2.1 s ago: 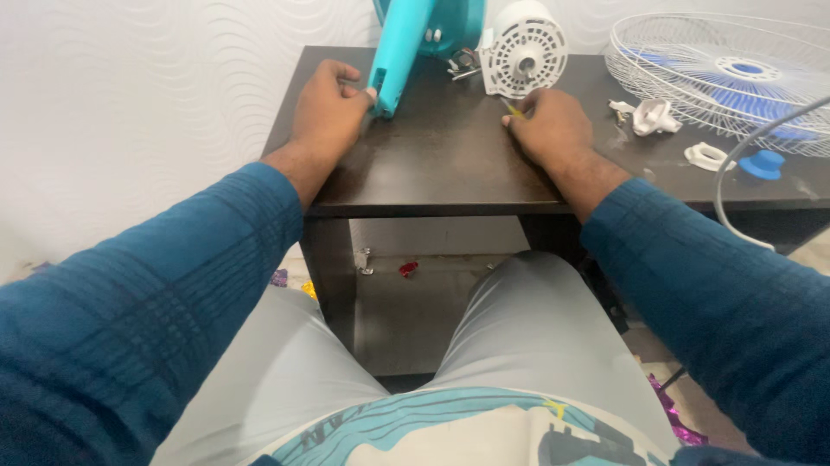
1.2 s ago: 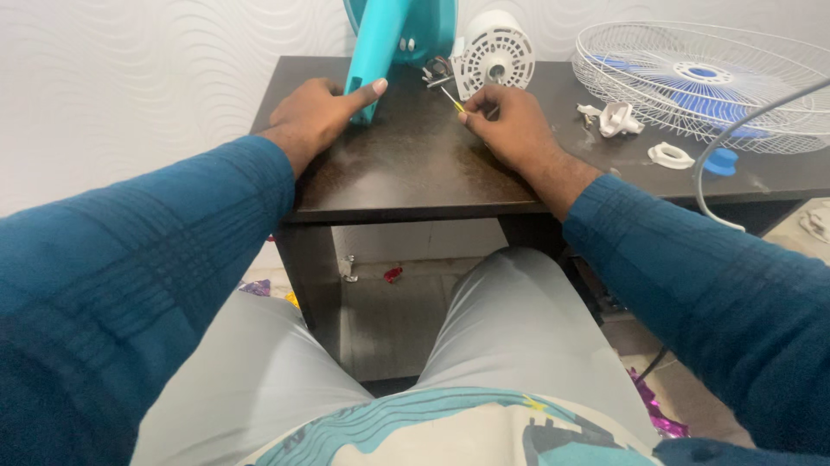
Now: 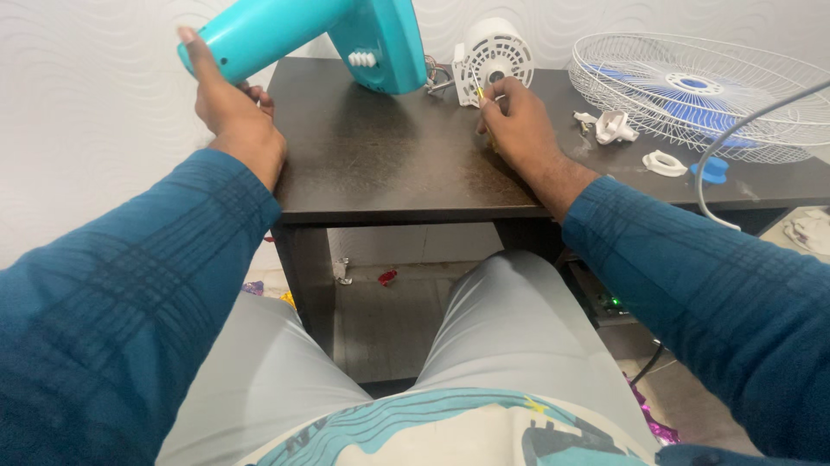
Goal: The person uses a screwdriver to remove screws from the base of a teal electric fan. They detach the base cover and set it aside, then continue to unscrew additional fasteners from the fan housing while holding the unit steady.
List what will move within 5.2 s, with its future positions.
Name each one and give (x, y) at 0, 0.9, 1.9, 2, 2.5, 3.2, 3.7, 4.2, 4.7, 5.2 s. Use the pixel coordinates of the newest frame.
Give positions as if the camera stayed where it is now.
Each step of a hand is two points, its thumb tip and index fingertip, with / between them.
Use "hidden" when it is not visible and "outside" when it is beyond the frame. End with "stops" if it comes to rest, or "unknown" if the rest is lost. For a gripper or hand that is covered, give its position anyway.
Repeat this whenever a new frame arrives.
teal fan base with stand and black bottom cover: (353, 26) (383, 43) (379, 56) (384, 57) (375, 55) (369, 57) (361, 50) stops
yellow screwdriver: (482, 97) (469, 110) (453, 125) (457, 118) (462, 101) (463, 107) (459, 100) (464, 108) (468, 103) (463, 108)
left hand: (182, 37)/(237, 67) (258, 45)/(258, 61) (392, 116)/(341, 46) (389, 110)/(348, 52) (325, 73)/(330, 40) (357, 97)/(344, 86) (343, 87)/(303, 46) (344, 100)/(316, 76) stops
right hand: (486, 104)/(489, 104) (447, 122)/(458, 96) (436, 148)/(428, 103) (444, 139)/(441, 104) (464, 110)/(466, 97) (469, 116)/(469, 99) (461, 108)/(463, 96) (460, 110)/(462, 98) (458, 107)/(461, 100) (452, 108)/(458, 103)

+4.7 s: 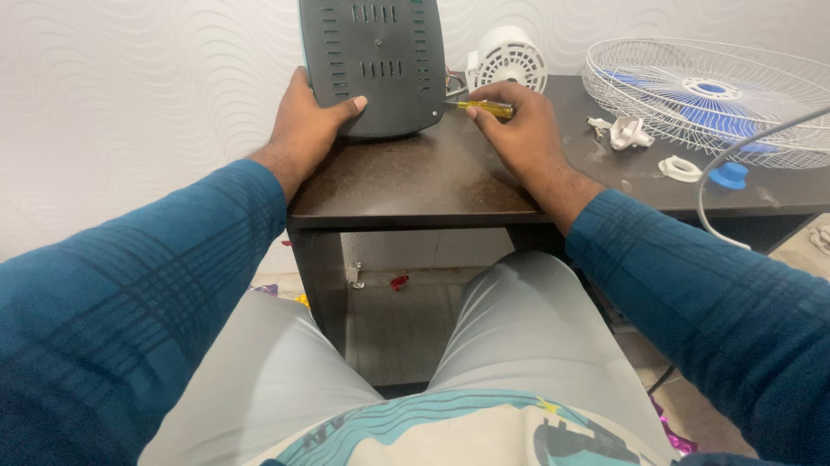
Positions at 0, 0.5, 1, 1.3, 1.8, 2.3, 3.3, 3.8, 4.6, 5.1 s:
left hand: (358, 102)/(330, 82) (359, 97)/(334, 77) (363, 96)/(348, 81) (360, 89)/(350, 76) (358, 90)/(350, 79) (365, 95)/(352, 84) (361, 90)/(353, 84) (360, 91)/(354, 83) (362, 93)/(359, 90) (355, 87)/(347, 81)
right hand: (471, 110)/(474, 103) (465, 111)/(470, 107) (469, 100)/(490, 122) (469, 102)/(490, 117) (466, 108)/(490, 113) (469, 105)/(489, 102) (468, 112)/(487, 113) (465, 117)/(484, 111) (469, 111)/(487, 115) (464, 123)/(480, 116)

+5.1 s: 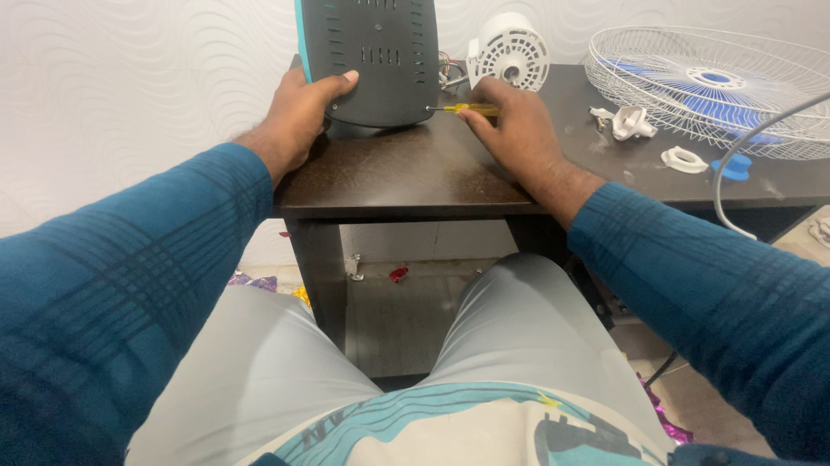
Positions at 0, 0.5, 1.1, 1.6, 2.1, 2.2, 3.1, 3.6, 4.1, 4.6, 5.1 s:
teal fan base with stand and black bottom cover: (367, 44) (370, 44) (368, 41) (366, 41) (372, 42) (378, 43) (391, 49) (390, 51) (384, 54) stops
yellow screwdriver: (468, 109) (466, 109) (462, 110) (462, 108) (448, 115) (444, 117) (422, 126) (411, 123) stops
left hand: (351, 78)/(343, 72) (363, 80)/(349, 73) (353, 89)/(346, 73) (351, 89)/(345, 74) (359, 73)/(335, 60) (371, 73)/(347, 72) (379, 91)/(352, 70) (375, 82)/(356, 72) (377, 84)/(365, 83) (377, 78)/(368, 85) (376, 76)/(368, 85)
right hand: (462, 114)/(478, 106) (466, 95)/(482, 106) (463, 105)/(484, 110) (458, 114)/(478, 100) (442, 122)/(458, 110) (437, 123)/(452, 114) (428, 119)/(439, 134) (419, 117)/(432, 133) (417, 114)/(426, 127) (413, 117)/(434, 128) (405, 128)/(427, 119)

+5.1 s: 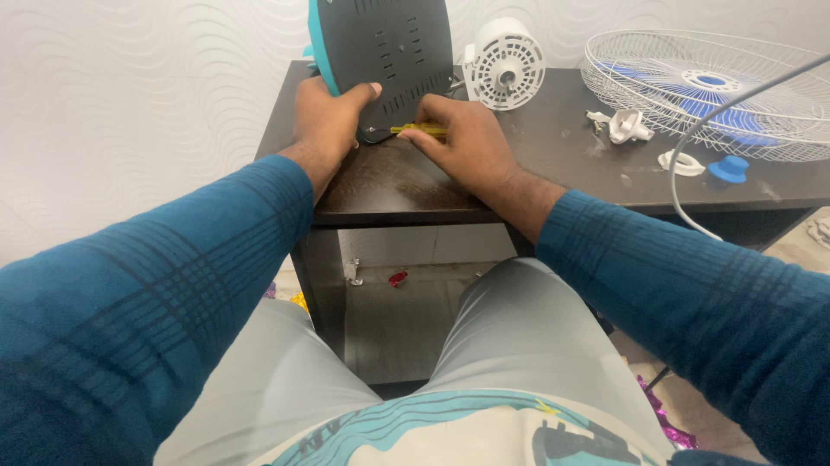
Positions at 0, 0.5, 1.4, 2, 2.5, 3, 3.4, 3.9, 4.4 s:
yellow screwdriver: (414, 129) (405, 133) (416, 130) (425, 121) (423, 125) (426, 118) (423, 121) stops
right hand: (402, 137)/(424, 127) (397, 145)/(418, 133) (409, 127)/(433, 136) (412, 130)/(427, 114) (426, 96)/(447, 136) (416, 119)/(437, 110) (432, 101)/(442, 121) (416, 115)/(436, 112) (422, 104)/(442, 118)

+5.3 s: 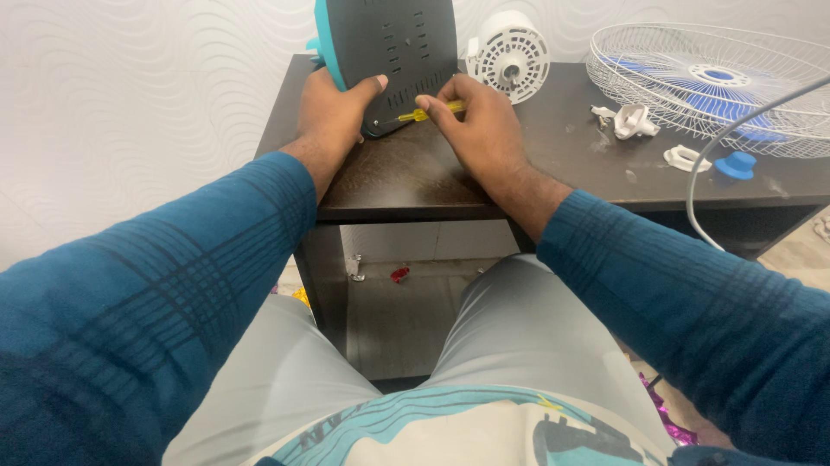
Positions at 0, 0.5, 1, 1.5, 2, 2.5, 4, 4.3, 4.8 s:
right hand: (422, 104)/(444, 111) (410, 121)/(429, 102) (415, 112)/(430, 101) (416, 106)/(444, 116) (419, 120)/(436, 104) (422, 99)/(441, 112) (418, 121)/(433, 101) (415, 106)/(432, 113) (419, 115)/(439, 112)

